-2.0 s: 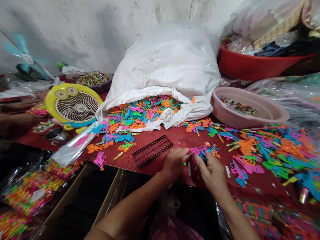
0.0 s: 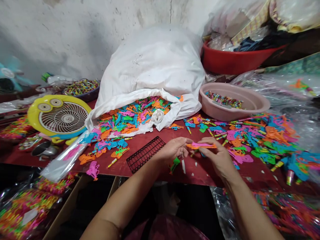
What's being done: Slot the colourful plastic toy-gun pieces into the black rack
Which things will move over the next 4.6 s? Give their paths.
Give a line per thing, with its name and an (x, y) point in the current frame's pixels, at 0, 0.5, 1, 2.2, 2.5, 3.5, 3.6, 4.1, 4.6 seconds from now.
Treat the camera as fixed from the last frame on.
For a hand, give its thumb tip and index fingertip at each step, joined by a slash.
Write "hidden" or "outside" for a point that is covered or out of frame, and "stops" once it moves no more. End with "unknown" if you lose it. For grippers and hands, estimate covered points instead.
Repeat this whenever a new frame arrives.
pink and orange toy-gun bunch: (201, 146) (215, 159) (197, 160) (204, 142) (213, 143) (203, 148) (203, 148) (199, 148) (185, 144)
left hand: (189, 140)/(192, 143) (195, 151)/(194, 149) (183, 140)/(185, 138) (205, 124)/(210, 124) (203, 123)/(205, 124) (192, 150)/(190, 149) (191, 150)/(189, 149) (189, 152)/(190, 154) (188, 158)/(189, 160)
right hand: (201, 148)/(201, 143) (216, 151)/(216, 151) (195, 157)/(193, 157) (202, 142)/(200, 143) (211, 139)/(211, 142) (199, 147)/(201, 151) (198, 148)/(201, 152) (196, 148)/(197, 151) (189, 153)/(186, 148)

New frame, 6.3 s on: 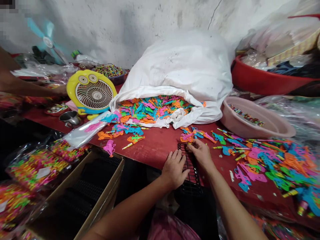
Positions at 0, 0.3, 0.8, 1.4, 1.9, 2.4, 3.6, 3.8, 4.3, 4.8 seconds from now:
black plastic rack: (190, 169) (190, 169) (191, 163) (203, 166) (204, 167) (204, 165) (194, 164) (194, 164) (184, 160) (181, 159)
pink and orange toy-gun bunch: (188, 137) (193, 137) (191, 136) (189, 141) (190, 143) (186, 144) (180, 138) stops
green and orange toy-gun bunch: hidden hidden hidden (200, 143) (200, 143) (200, 143) (210, 129) (200, 133) (197, 136) (195, 135)
left hand: (190, 171)/(186, 156) (195, 170)/(187, 156) (188, 169)/(188, 157) (188, 174)/(185, 160) (190, 175)/(187, 164) (189, 175)/(189, 163) (177, 147)/(174, 149) stops
right hand: (187, 144)/(188, 144) (188, 141)/(193, 143) (187, 143)/(191, 146) (183, 145)/(188, 150) (182, 147)/(187, 152) (180, 149)/(184, 153) (204, 138)/(204, 137) (196, 141)/(192, 140) (191, 142)/(187, 141) (192, 142)/(188, 141)

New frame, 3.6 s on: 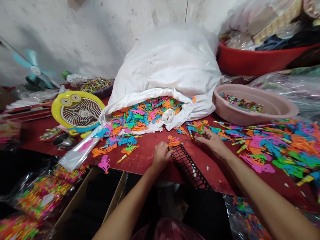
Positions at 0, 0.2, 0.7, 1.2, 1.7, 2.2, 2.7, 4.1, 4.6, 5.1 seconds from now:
black plastic rack: (189, 168) (189, 167) (179, 165) (177, 165) (176, 167) (177, 167) (178, 168) (192, 156) (193, 155) (190, 153)
pink and orange toy-gun bunch: (174, 141) (174, 141) (175, 141) (175, 142) (175, 142) (176, 142) (176, 142) (168, 140) (168, 142) (175, 157)
green and orange toy-gun bunch: (201, 127) (190, 133) (187, 136) (186, 135) (184, 136) (180, 138) (182, 139) (169, 136) (169, 138) (168, 149)
blue and orange toy-gun bunch: (223, 135) (223, 135) (223, 135) (223, 135) (223, 135) (223, 135) (223, 135) (213, 131) (210, 135) (209, 132)
left hand: (172, 150)/(170, 153) (172, 149)/(170, 152) (172, 148)/(170, 151) (173, 148)/(170, 151) (173, 148)/(170, 151) (173, 148)/(170, 150) (172, 148)/(171, 150) (169, 153)/(167, 152) (170, 157)/(169, 160) (177, 168)/(175, 169)
right hand: (197, 136)/(197, 135) (188, 141)/(185, 140) (183, 144)/(181, 143) (184, 143)/(182, 142) (184, 144)/(181, 144) (182, 147)/(182, 147) (182, 149)/(182, 149) (219, 140)/(215, 134) (211, 140)/(216, 144) (208, 140)/(213, 140)

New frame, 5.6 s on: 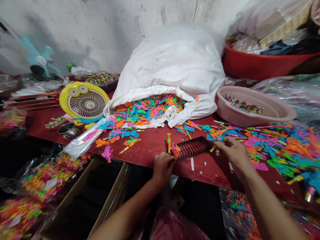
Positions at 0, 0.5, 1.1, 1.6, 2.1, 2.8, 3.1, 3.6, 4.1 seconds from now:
black plastic rack: (191, 148) (194, 148) (192, 148) (192, 148) (192, 148) (196, 149) (191, 153) (186, 162) (186, 161)
pink and orange toy-gun bunch: (175, 149) (176, 150) (177, 149) (177, 147) (174, 149) (170, 144) (169, 142) (167, 139) (168, 138)
green and orange toy-gun bunch: (169, 143) (171, 142) (172, 142) (172, 141) (168, 141) (169, 135) (167, 133) (170, 134) (171, 134)
blue and orange toy-gun bunch: (217, 135) (187, 148) (185, 149) (181, 151) (180, 151) (177, 148) (175, 147) (173, 144) (174, 143)
left hand: (174, 161)/(175, 159) (174, 160)/(176, 158) (173, 160)/(175, 158) (174, 161)/(175, 159) (173, 159)/(169, 148) (182, 150)/(182, 146) (171, 150)/(175, 144) (167, 151)/(164, 151) (167, 149)/(165, 153)
right hand: (213, 142)/(219, 144) (183, 153)/(184, 156) (181, 157)/(186, 165) (178, 158)/(182, 164) (179, 158)/(180, 162) (176, 159)/(174, 162) (182, 162)/(179, 162) (176, 165)/(173, 163) (176, 166)/(172, 163)

